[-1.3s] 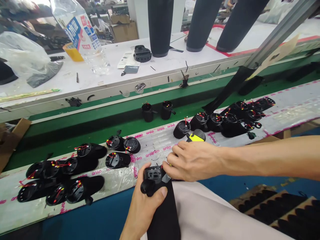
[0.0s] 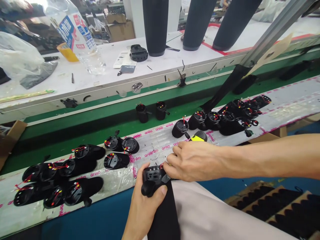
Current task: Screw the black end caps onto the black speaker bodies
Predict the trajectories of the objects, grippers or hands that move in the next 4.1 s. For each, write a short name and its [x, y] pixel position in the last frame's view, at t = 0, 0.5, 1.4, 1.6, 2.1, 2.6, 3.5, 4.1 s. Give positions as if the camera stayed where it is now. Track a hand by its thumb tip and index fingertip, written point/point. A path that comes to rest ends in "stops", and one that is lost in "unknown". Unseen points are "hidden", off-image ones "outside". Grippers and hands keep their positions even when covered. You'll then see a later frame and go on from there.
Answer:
black cylindrical speaker body: [161, 207] [158, 206] [158, 195] [155, 194] [160, 193] [163, 187] [141, 138] [149, 153]
yellow and black utility knife: [189, 147] [181, 165] [170, 161] [173, 154] [169, 155] [168, 154] [146, 141] [171, 142]
left hand: [164, 181]/[150, 164] [157, 178]/[146, 164] [147, 190]/[158, 174] [146, 192]/[147, 172] [170, 204]/[148, 169] [173, 207]/[160, 176] [148, 175]/[143, 172] [145, 169]/[134, 161]
right hand: [175, 163]/[175, 165] [172, 162]/[172, 163] [157, 162]/[161, 164] [164, 151]/[164, 154] [160, 166]/[159, 160] [159, 167]/[164, 162] [140, 144]/[141, 139] [161, 135]/[166, 139]

